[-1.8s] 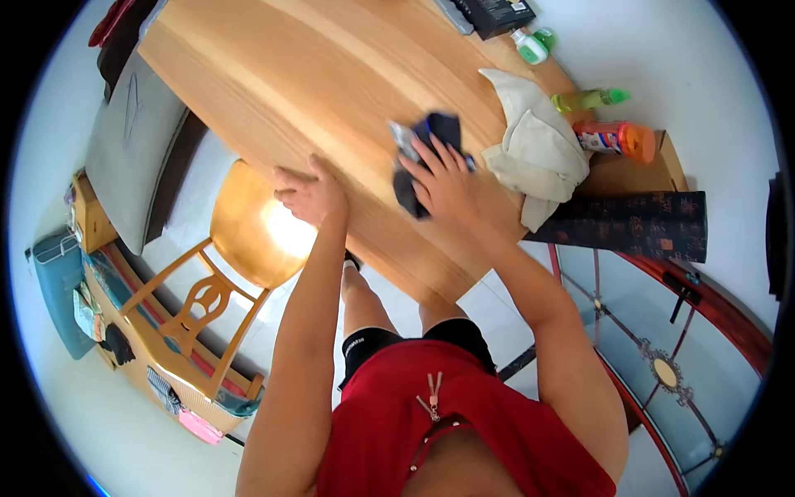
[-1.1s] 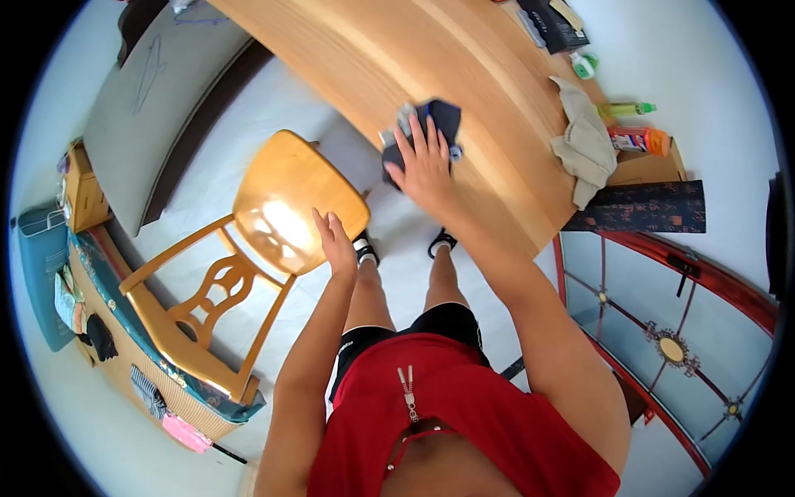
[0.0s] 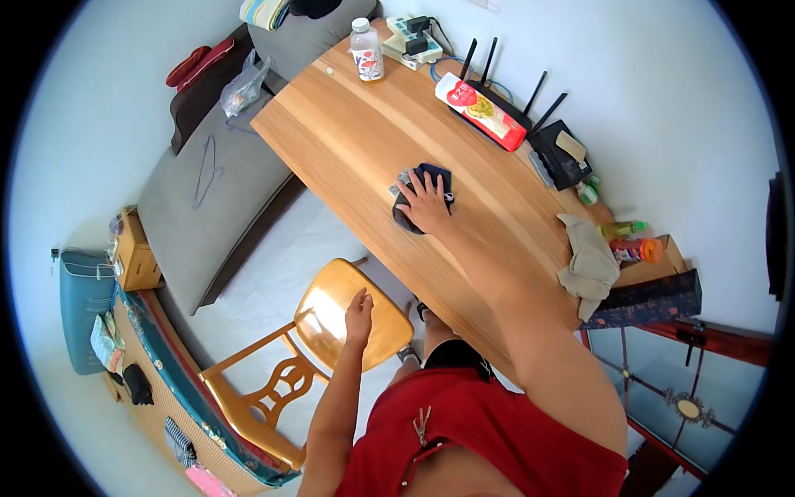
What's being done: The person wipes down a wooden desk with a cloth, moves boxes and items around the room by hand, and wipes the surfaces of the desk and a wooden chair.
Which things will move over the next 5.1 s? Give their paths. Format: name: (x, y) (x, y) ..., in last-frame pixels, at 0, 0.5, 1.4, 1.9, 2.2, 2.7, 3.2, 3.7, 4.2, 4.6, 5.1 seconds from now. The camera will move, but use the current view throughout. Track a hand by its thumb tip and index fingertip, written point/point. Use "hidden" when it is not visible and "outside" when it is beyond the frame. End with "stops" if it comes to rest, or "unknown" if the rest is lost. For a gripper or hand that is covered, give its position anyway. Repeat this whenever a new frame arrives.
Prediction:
clear drink bottle with white cap: (366, 52) (367, 55) (430, 148) (515, 357) (497, 396) (500, 408) (532, 409) (569, 362) (563, 344) (554, 325) (554, 325)
left hand: (369, 299)/(364, 290) (345, 332)/(343, 330) (358, 342)/(355, 336) (448, 390)/(441, 358) (493, 433)/(503, 401) (499, 433)/(510, 410) (532, 424)/(553, 402) (552, 350)/(558, 331) (554, 348)/(554, 327) (554, 350)/(554, 329) (553, 352)/(559, 334)
right hand: (400, 207)/(402, 182) (371, 71)/(383, 40) (422, 156)/(458, 111) (506, 387)/(552, 357) (492, 443)/(538, 411) (529, 439)/(533, 426) (561, 433)/(568, 423) (579, 373)/(584, 368) (573, 347)/(579, 342) (551, 351)/(555, 345) (550, 369)/(551, 365)

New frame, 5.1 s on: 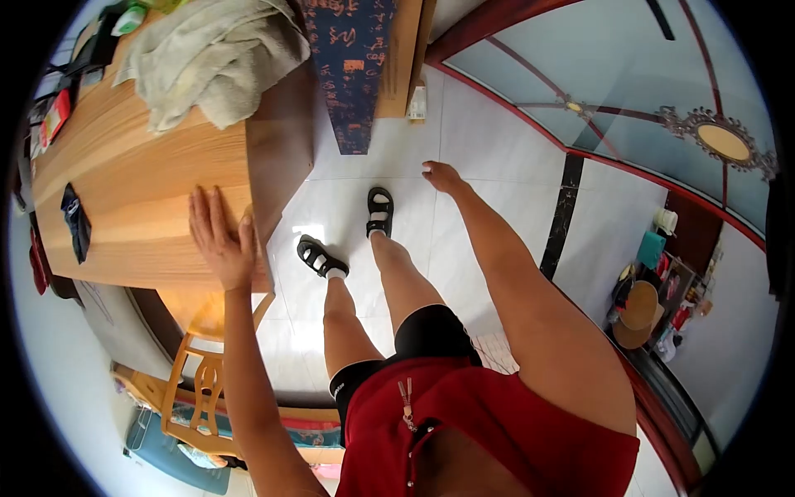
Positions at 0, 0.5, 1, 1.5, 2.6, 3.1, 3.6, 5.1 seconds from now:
dark navy cloth: (76, 222) (76, 222) (76, 222) (74, 226) (59, 197) (79, 192) (47, 204) (133, 352)
left hand: (245, 214)/(215, 187) (229, 228)/(213, 200) (199, 349)/(190, 338) (191, 354)/(187, 344) (81, 263)/(85, 269) (79, 256)/(82, 274) (73, 258)/(82, 274) (184, 326)/(170, 321)
right hand: (421, 174)/(423, 166) (351, 219)/(343, 204) (109, 283)/(89, 281) (96, 254)/(93, 245) (66, 205)/(59, 198) (117, 206)/(105, 187) (74, 222)/(65, 209) unknown

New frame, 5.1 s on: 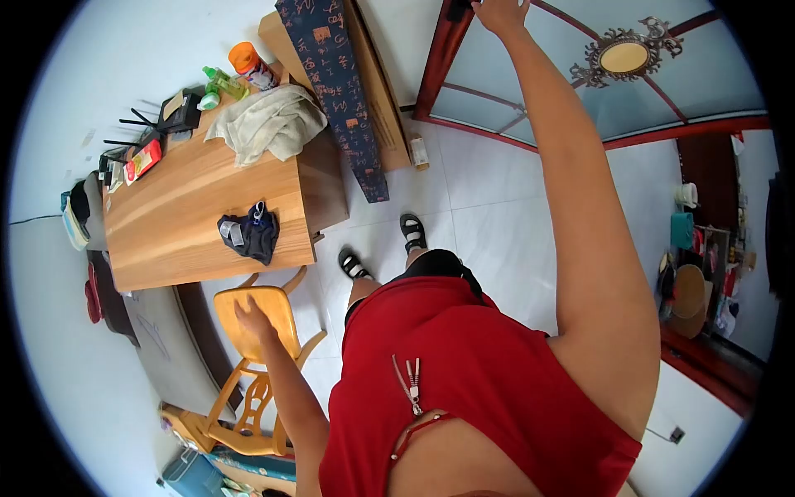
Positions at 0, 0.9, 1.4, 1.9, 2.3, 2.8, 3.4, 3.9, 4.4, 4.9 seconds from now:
red-framed frosted glass door: (622, 57) (629, 73) (639, 102) (631, 109) (627, 197) (660, 194) (688, 266) stops
long dark blue patterned box: (338, 93) (338, 93) (338, 93) (338, 93) (338, 93) (340, 78) (341, 75) (342, 79) (357, 79) (443, 92)
left hand: (247, 295)/(236, 298) (275, 236)/(252, 226) (276, 232)/(252, 224) (310, 183)/(283, 164) (325, 125)/(298, 104) (332, 73)/(312, 63) (335, 63)/(323, 53) (323, 5)/outside (329, 51)/(311, 24) (365, 109)/(322, 72)
right hand: (477, 5)/outside (472, 53)/(484, 37) (491, 120)/(500, 102) (508, 171)/(516, 155) (530, 228)/(533, 211) (562, 308)/(570, 296) (522, 354)/(527, 350) (485, 213)/(488, 193) (354, 77)/(380, 11) (453, 128)/(485, 57)

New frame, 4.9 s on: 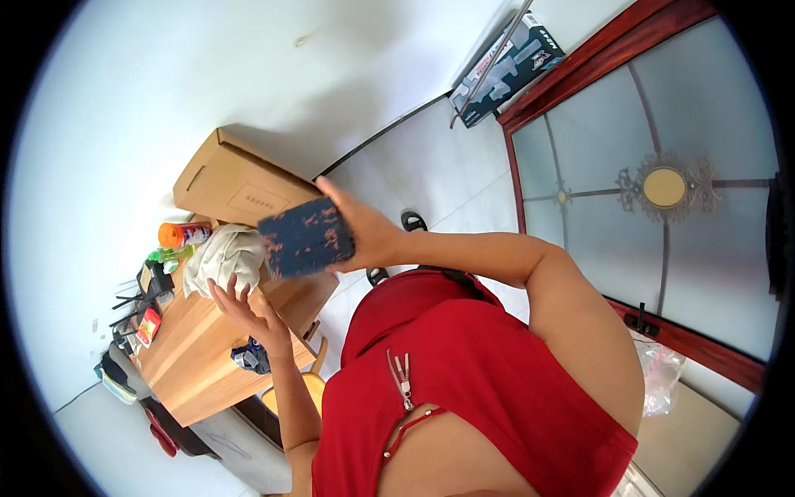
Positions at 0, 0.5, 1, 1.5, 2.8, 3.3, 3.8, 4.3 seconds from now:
long dark blue patterned box: (307, 237) (394, 90) (460, 31) (481, 26) (505, 5) (506, 24) (489, 38) (489, 38)
long brown cardboard box: (246, 186) (246, 186) (246, 186) (246, 186) (246, 186) (246, 186) (246, 186) (265, 193)
metal pole with pink tip: (494, 55) (494, 55) (494, 55) (494, 55) outside outside outside (526, 20)
left hand: (258, 294)/(213, 281) (283, 251)/(262, 236) (289, 258)/(275, 247) (312, 249)/(300, 240) outside (533, 3)/outside (439, 104)/(425, 104) (248, 183)/(212, 209)
right hand: (330, 268)/(323, 177) (391, 79)/(451, 14) outside outside outside outside outside (485, 38)/(489, 22)

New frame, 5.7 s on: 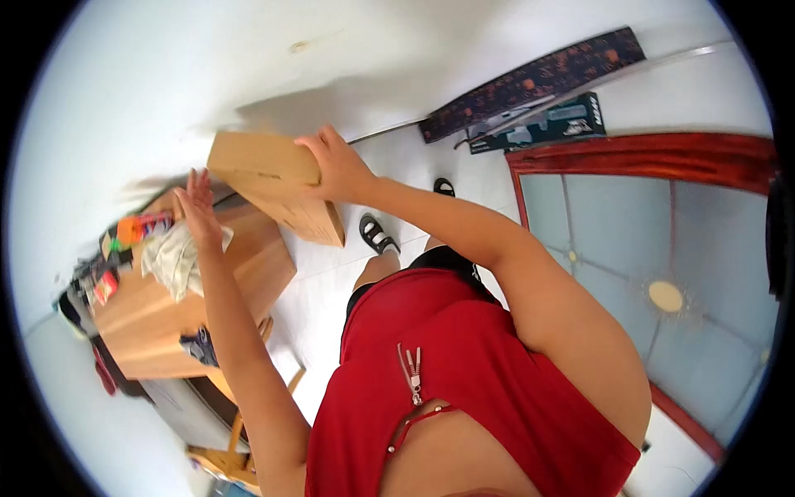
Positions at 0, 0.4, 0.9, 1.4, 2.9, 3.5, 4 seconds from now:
long dark blue patterned box: (537, 82) (537, 82) (537, 82) (537, 82) (543, 64) (522, 50) (532, 50)
long brown cardboard box: (278, 181) (432, 162) (607, 152) (659, 151) (632, 171) (611, 133) (606, 94)
metal pole with pink tip: (596, 84) (596, 84) (596, 84) (596, 84) (609, 37) (580, 9) (581, 12)
left hand: (176, 190)/(193, 168) (335, 99)/(346, 102) (539, 104)/(532, 98) (592, 78)/(584, 77) (627, 70)/(639, 64) (596, 42)/(612, 41) (591, 43)/(609, 38)
right hand: (304, 190)/(300, 139) (410, 187)/(432, 137) (548, 186)/(573, 153) (609, 184)/(633, 163) (611, 206)/(635, 203) (618, 139)/(641, 139) (613, 97)/(632, 78)

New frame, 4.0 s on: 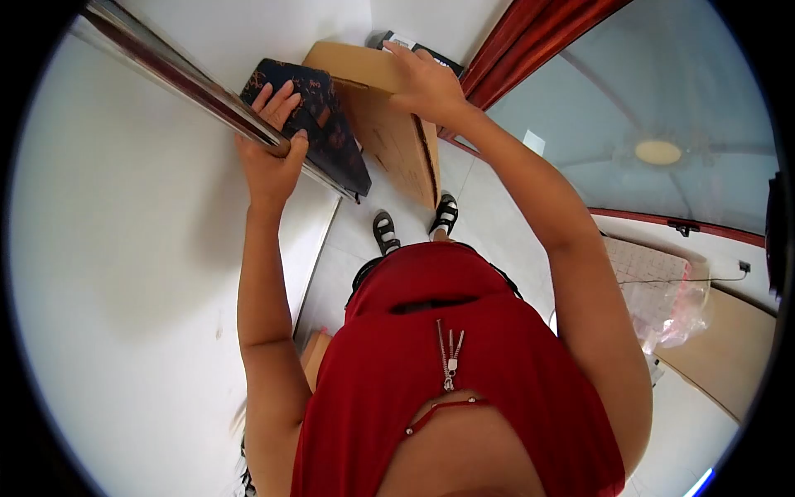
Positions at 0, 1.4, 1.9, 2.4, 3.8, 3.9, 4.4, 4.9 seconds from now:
long dark blue patterned box: (313, 122) (316, 133) (333, 96) (381, 50) (359, 205) stops
long brown cardboard box: (383, 114) (383, 103) (389, 80) (407, 71) (416, 131) stops
metal pole with pink tip: (255, 129) (278, 134) (338, 68) (380, 20) (326, 177) stops
left hand: (298, 134)/(300, 100) (314, 123)/(306, 92) (347, 60)/(327, 33) (368, 18)/(339, 2) (414, 340)/(403, 338) (421, 354)/(409, 352) (444, 407)/(439, 407) (446, 426)/(445, 424)
right hand: (396, 98)/(390, 46) (427, 98)/(430, 54) (425, 63)/(434, 27) (425, 53)/(435, 18) (405, 205)/(377, 201) (389, 255)/(361, 259) (369, 396)/(350, 408) (306, 432)/(291, 440)

